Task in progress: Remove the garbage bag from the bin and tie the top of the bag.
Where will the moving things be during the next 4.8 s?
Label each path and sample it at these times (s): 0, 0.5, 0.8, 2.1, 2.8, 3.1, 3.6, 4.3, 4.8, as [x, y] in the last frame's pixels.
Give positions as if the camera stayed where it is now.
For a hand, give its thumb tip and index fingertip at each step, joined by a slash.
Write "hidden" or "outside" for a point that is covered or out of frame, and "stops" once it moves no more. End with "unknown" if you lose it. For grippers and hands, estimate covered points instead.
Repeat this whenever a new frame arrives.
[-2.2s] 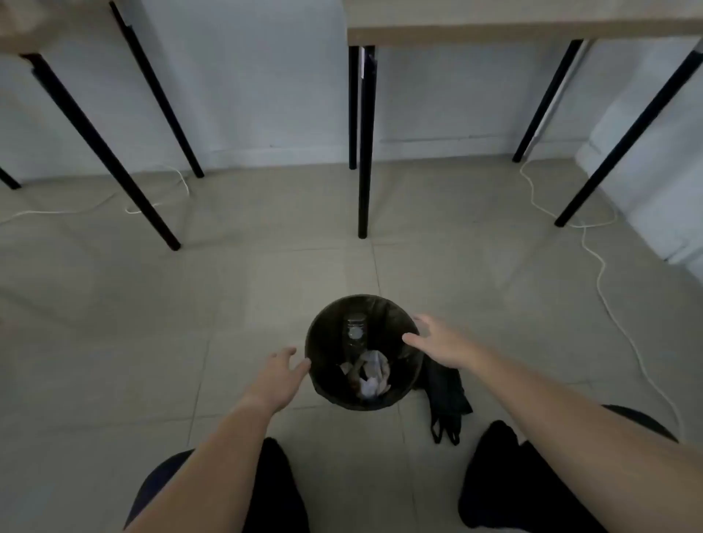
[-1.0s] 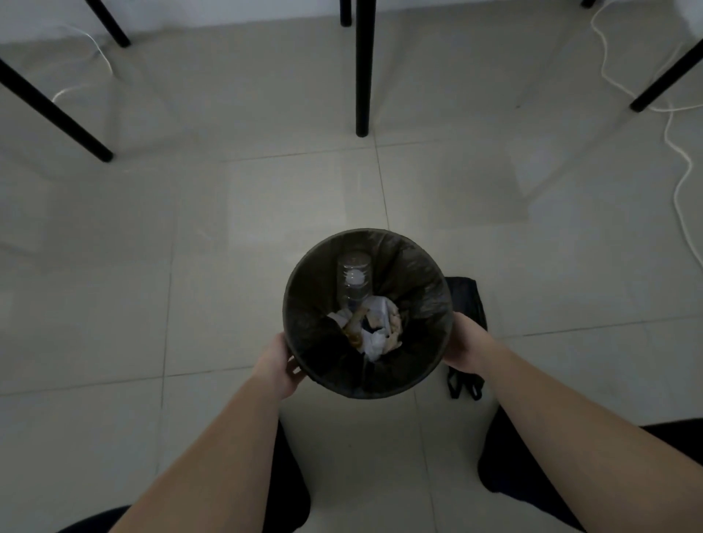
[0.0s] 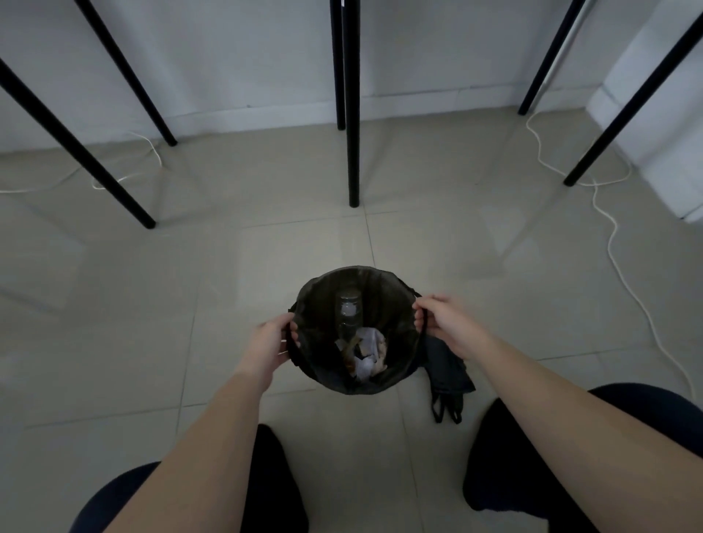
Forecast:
filled black garbage bag: [356, 330] [354, 332] [363, 309] [363, 317] [366, 333] [367, 312] [368, 327] [367, 331] [350, 320]
left hand: [296, 320]/[295, 331] [298, 283]/[294, 299] [314, 251]/[310, 268] [315, 247]/[319, 264] [327, 251]/[350, 268] [321, 226]/[334, 250] [328, 238]/[343, 244] [357, 270]/[361, 282] [332, 231]/[320, 257]
right hand: [417, 305]/[414, 310] [416, 268]/[418, 279] [412, 247]/[407, 250] [398, 248]/[380, 258] [396, 258]/[376, 259] [391, 237]/[380, 253] [394, 245]/[373, 245] [379, 244]/[377, 270] [389, 222]/[374, 227]

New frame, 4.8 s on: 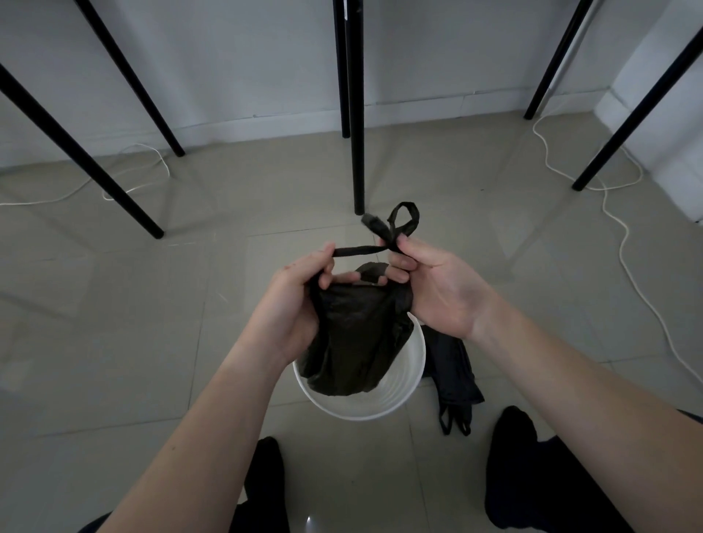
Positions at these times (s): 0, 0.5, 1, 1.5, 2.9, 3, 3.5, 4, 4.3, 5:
filled black garbage bag: [354, 339] [358, 341] [353, 341] [357, 312] [360, 309] [361, 312] [359, 306] [349, 315] [366, 312] [501, 310]
left hand: [335, 248]/[324, 275] [344, 253]/[363, 277] [331, 246]/[348, 246] [293, 255]/[303, 258] [325, 297]/[314, 303] [321, 292]/[313, 298] [312, 284]/[308, 293] [333, 277]/[328, 287] [294, 309]/[293, 306] [299, 373]/[300, 369]
right hand: [393, 238]/[378, 244] [390, 252]/[376, 243] [379, 261]/[365, 243] [409, 239]/[403, 251] [380, 286]/[387, 297] [380, 288]/[388, 298] [384, 293]/[394, 302] [360, 302]/[370, 284] [375, 302]/[379, 294] [523, 304]/[529, 293]

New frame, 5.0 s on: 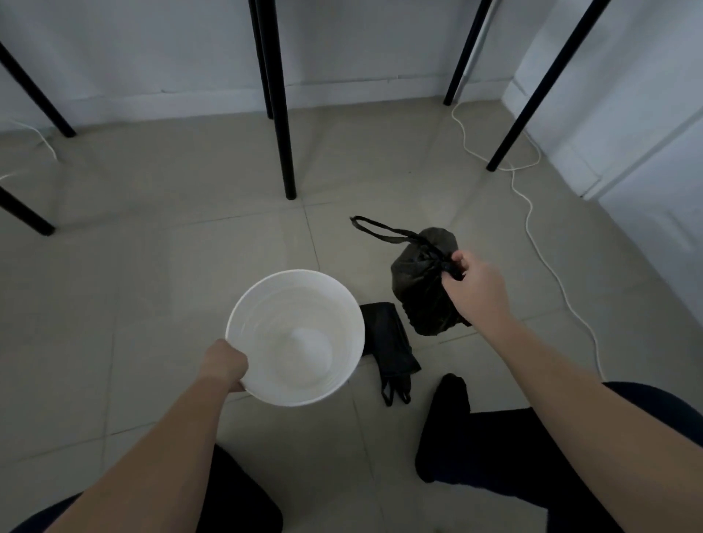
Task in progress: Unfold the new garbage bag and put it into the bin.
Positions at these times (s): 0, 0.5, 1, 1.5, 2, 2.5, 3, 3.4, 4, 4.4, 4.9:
filled black garbage bag: [428, 281] [430, 302] [432, 306] [435, 295] stops
new empty black garbage bag: [390, 345] [390, 345] [390, 345] [390, 345] [388, 341] [381, 348] [386, 268] [332, 254] [269, 307] [289, 251] [292, 253]
white plastic bin: [295, 337] [306, 330] [308, 328] stops
left hand: [233, 368]/[234, 364] [252, 361]/[258, 345] [253, 359]/[257, 342] [254, 363]/[256, 347] [252, 360]/[251, 344] [251, 357]/[253, 340] [256, 359]/[258, 340] [249, 361]/[245, 357] [235, 257]/[240, 262] [286, 281]/[290, 271] [275, 265]/[274, 253]
right hand: [446, 273]/[450, 262] [450, 308]/[453, 297] [443, 317]/[448, 304] [406, 332]/[415, 316] [386, 350]/[405, 338] [392, 355]/[395, 360] [400, 284]/[405, 280] [354, 275]/[363, 279] [305, 333]/[301, 317] [318, 238]/[311, 247] [306, 265]/[308, 262]

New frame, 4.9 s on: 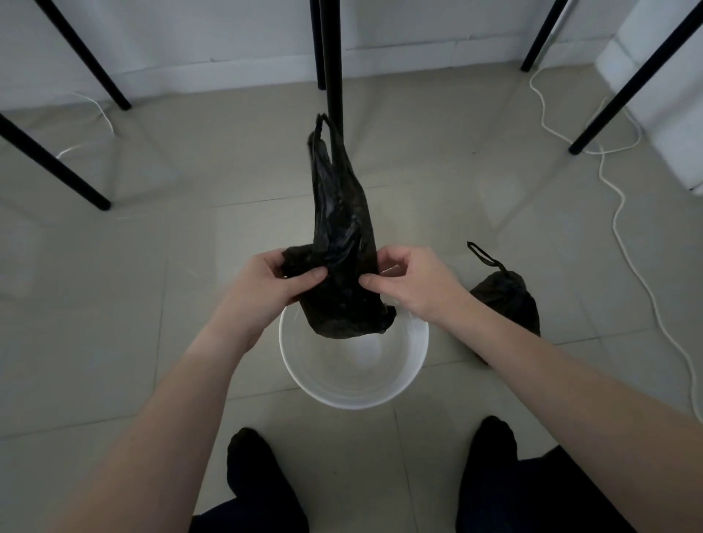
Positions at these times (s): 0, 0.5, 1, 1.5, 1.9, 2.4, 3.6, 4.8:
new empty black garbage bag: [343, 258] [333, 292] [363, 301] [347, 292] [355, 304] [347, 316] [352, 315] [349, 320]
left hand: [324, 276]/[324, 259] [291, 293]/[301, 283] [329, 279]/[323, 283] [308, 282]/[285, 235] [314, 288]/[312, 289] [311, 279]/[311, 272] [320, 287]/[321, 288] [282, 369]/[278, 307]
right hand: [360, 277]/[363, 272] [386, 290]/[351, 287] [349, 305]/[353, 279] [380, 281]/[369, 278] [386, 276]/[372, 276] [371, 284]/[352, 286] [389, 293]/[357, 290] [435, 321]/[392, 287]

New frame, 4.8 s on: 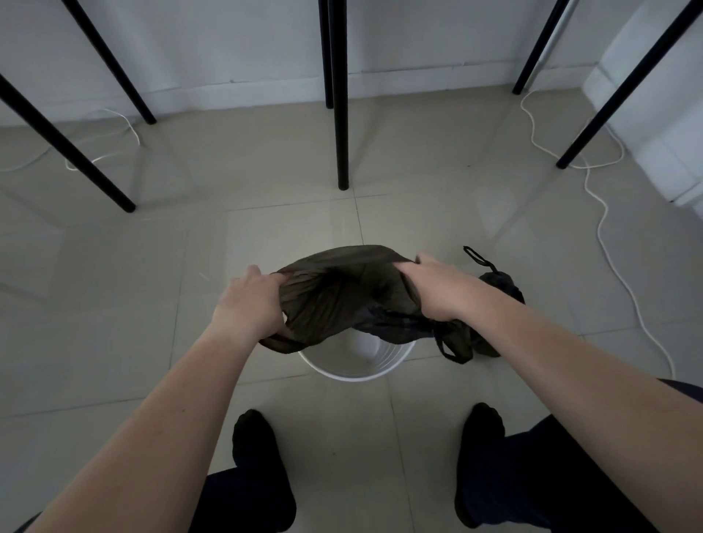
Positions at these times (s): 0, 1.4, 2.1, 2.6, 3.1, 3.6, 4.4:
new empty black garbage bag: [349, 295] [357, 283] [354, 293] [356, 293] [350, 308] [353, 325] [357, 328]
left hand: [291, 334]/[289, 285] [331, 296]/[328, 263] [313, 285]/[306, 281] [318, 314]/[309, 294] [313, 369]/[313, 361] [313, 408]/[314, 383] [318, 406]/[310, 382]
right hand: [422, 296]/[386, 269] [399, 278]/[380, 248] [417, 289]/[405, 288] [397, 286]/[391, 271] [397, 354]/[393, 349] [419, 368]/[413, 353] [433, 377]/[426, 363]

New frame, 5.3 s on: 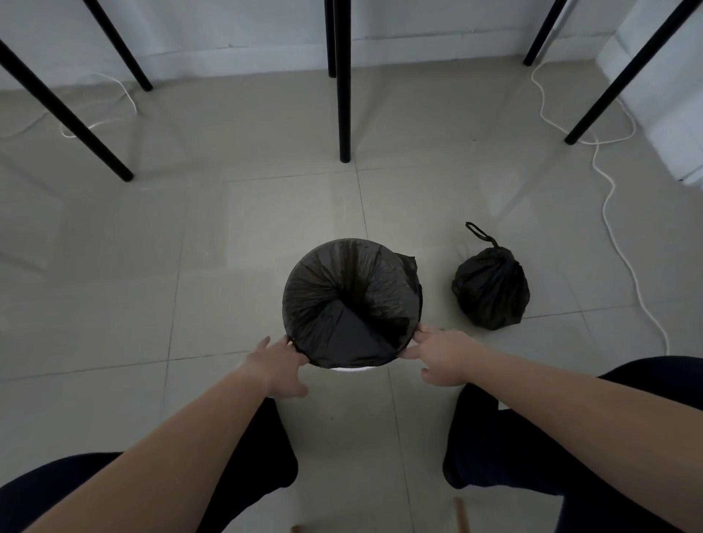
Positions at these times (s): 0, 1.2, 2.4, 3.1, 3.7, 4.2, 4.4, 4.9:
new empty black garbage bag: [353, 302] [350, 303] [353, 315] [354, 314] [355, 313] [356, 321] [352, 323] [350, 319]
left hand: [306, 391]/[308, 359] [284, 271]/[309, 291] [293, 264]/[291, 259] [336, 315]/[333, 310] [346, 332]/[336, 304] [340, 360]/[332, 338] [321, 348]/[321, 323] [325, 353]/[318, 322]
right hand: [424, 368]/[394, 348] [410, 254]/[389, 280] [393, 254]/[394, 253] [378, 311]/[377, 301] [369, 333]/[370, 307] [371, 328]/[376, 324] [388, 325]/[385, 306] [383, 333]/[375, 311]

